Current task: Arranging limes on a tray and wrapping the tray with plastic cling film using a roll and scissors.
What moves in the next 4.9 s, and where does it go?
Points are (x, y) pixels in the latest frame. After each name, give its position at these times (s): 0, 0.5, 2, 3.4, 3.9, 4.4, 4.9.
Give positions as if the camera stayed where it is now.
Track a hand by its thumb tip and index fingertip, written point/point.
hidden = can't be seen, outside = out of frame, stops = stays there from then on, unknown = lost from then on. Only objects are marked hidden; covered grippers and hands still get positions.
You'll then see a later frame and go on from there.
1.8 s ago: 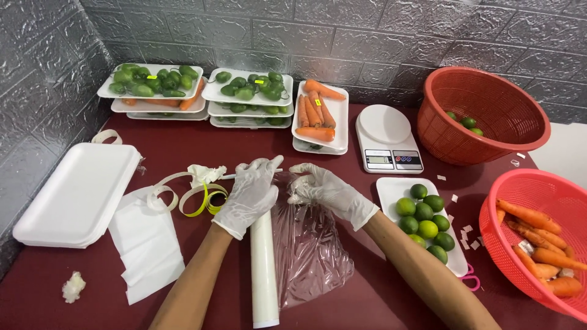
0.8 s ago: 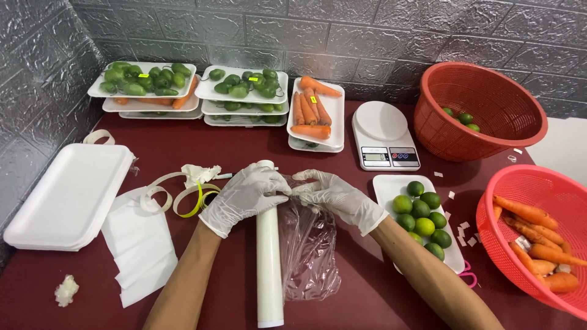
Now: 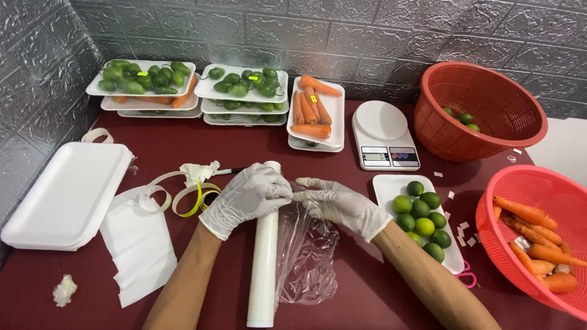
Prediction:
left hand: (288, 201)/(287, 198) (292, 201)/(289, 197) (298, 197)/(298, 178) (269, 203)/(292, 200) (269, 202)/(291, 201) (267, 202)/(289, 201) (267, 203)/(286, 201)
right hand: (303, 196)/(296, 183) (290, 215)/(293, 178) (306, 191)/(307, 185) (332, 165)/(332, 168) (329, 165)/(329, 169) (332, 166)/(332, 172) (327, 179)/(333, 180)

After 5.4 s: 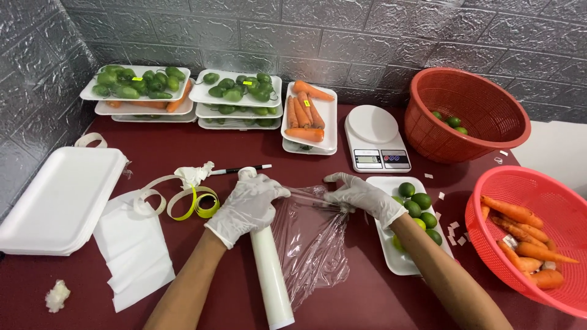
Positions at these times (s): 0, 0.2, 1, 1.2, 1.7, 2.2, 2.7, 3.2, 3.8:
left hand: (271, 207)/(286, 199) (269, 210)/(285, 208) (269, 209)/(286, 208) (269, 209)/(286, 209) (279, 203)/(286, 202) (299, 191)/(297, 171) (297, 190)/(296, 182) (295, 189)/(295, 182) (294, 184)/(294, 178)
right hand: (322, 200)/(326, 184) (320, 186)/(324, 178) (313, 164)/(320, 170) (314, 164)/(322, 169) (310, 175)/(316, 165) (295, 183)/(297, 171) (300, 187)/(301, 174) (298, 189)/(300, 175) (300, 177)/(302, 174)

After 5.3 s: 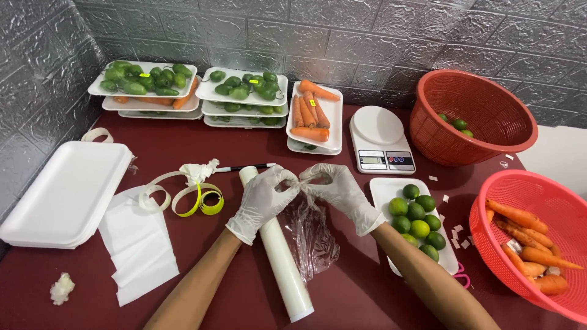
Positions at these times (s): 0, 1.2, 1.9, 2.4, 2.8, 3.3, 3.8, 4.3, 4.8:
left hand: (298, 188)/(296, 184) (296, 189)/(296, 186) (296, 189)/(294, 185) (296, 189)/(295, 179) (297, 218)/(297, 176) (297, 231)/(296, 196) (295, 231)/(295, 197) (294, 233)/(297, 193) (293, 229)/(295, 188)
right hand: (299, 187)/(301, 175) (334, 157)/(331, 151) (331, 150)/(320, 161) (321, 175)/(324, 167) (333, 188)/(333, 172) (335, 184)/(333, 176) (342, 184)/(339, 179) (337, 265)/(339, 249) (355, 267)/(353, 261)

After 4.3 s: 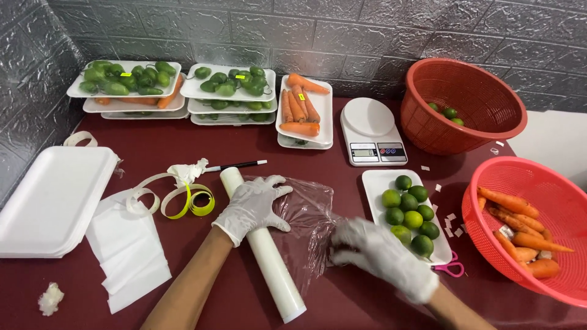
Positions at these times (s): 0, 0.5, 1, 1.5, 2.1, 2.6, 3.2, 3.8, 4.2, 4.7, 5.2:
roll of clear cling film: (260, 241) (260, 241) (265, 237) (267, 236) (270, 235) (268, 237) (276, 236) (287, 237) stops
left hand: (288, 231)/(290, 190) (287, 226)/(288, 185) (296, 185)/(298, 176) (327, 178)/(324, 180) (314, 150)/(312, 155) (316, 157)/(315, 158) (321, 159)/(325, 165) (325, 169)/(332, 168) (319, 173)/(336, 163) (336, 169)/(348, 149) (316, 140)/(331, 125)
right hand: (333, 261)/(334, 244) (350, 262)/(349, 256) (351, 262)/(351, 258) (354, 254)/(358, 258) (382, 261)/(378, 265) (379, 270)/(376, 271) (371, 284)/(376, 278) (380, 303)/(375, 273) (367, 285)/(381, 281) (393, 260)/(388, 246) (299, 267)/(302, 214)

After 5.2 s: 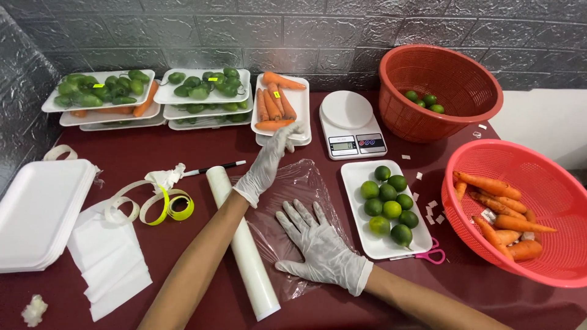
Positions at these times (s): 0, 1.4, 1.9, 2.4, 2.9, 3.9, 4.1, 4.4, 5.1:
white foam tray of limes: (385, 208) (385, 208) (386, 210) (375, 209) (316, 209) (299, 222) stops
left hand: (281, 140)/(298, 122) (303, 187)/(305, 172) (354, 200)/(350, 212) (345, 203)/(342, 197) (283, 210)/(281, 204) (264, 219)/(258, 217) (261, 222)/(258, 224) (261, 227)/(252, 228) (265, 223)/(256, 212)
right hand: (276, 266)/(277, 214) (406, 194)/(411, 186) (411, 216)/(411, 203) (408, 209)/(401, 193) (351, 204)/(342, 185) (324, 217)/(324, 200) (326, 220)/(324, 203) stops

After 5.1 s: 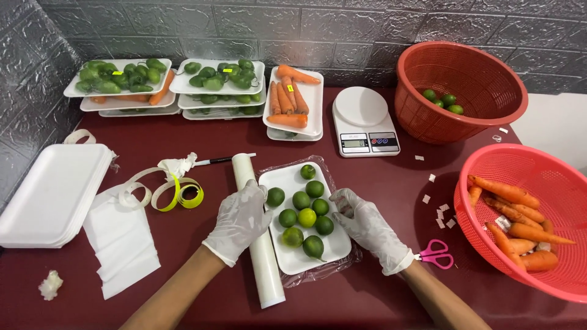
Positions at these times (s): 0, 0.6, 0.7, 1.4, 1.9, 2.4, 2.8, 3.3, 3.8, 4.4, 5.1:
roll of clear cling film: (257, 229) (253, 230) (253, 230) (251, 228) (245, 228) (253, 219) (291, 210) (306, 212) (315, 204) (343, 194) (361, 200)
left hand: (270, 213)/(262, 202) (268, 214)/(252, 192) (267, 215)/(251, 193) (274, 205)/(237, 203) (252, 216)/(225, 180) (250, 200)/(224, 164) (301, 195)/(266, 156) (300, 197)/(270, 173) (292, 218)/(283, 185) stops
right hand: (331, 216)/(331, 198) (334, 199)/(335, 185) (328, 185)/(322, 168) (287, 228)/(278, 181) (283, 229)/(275, 198) (284, 230)/(275, 198) (284, 218)/(276, 185) (296, 177)/(304, 165) (294, 197)/(303, 172) (315, 172)/(327, 172) (342, 165)/(341, 163)

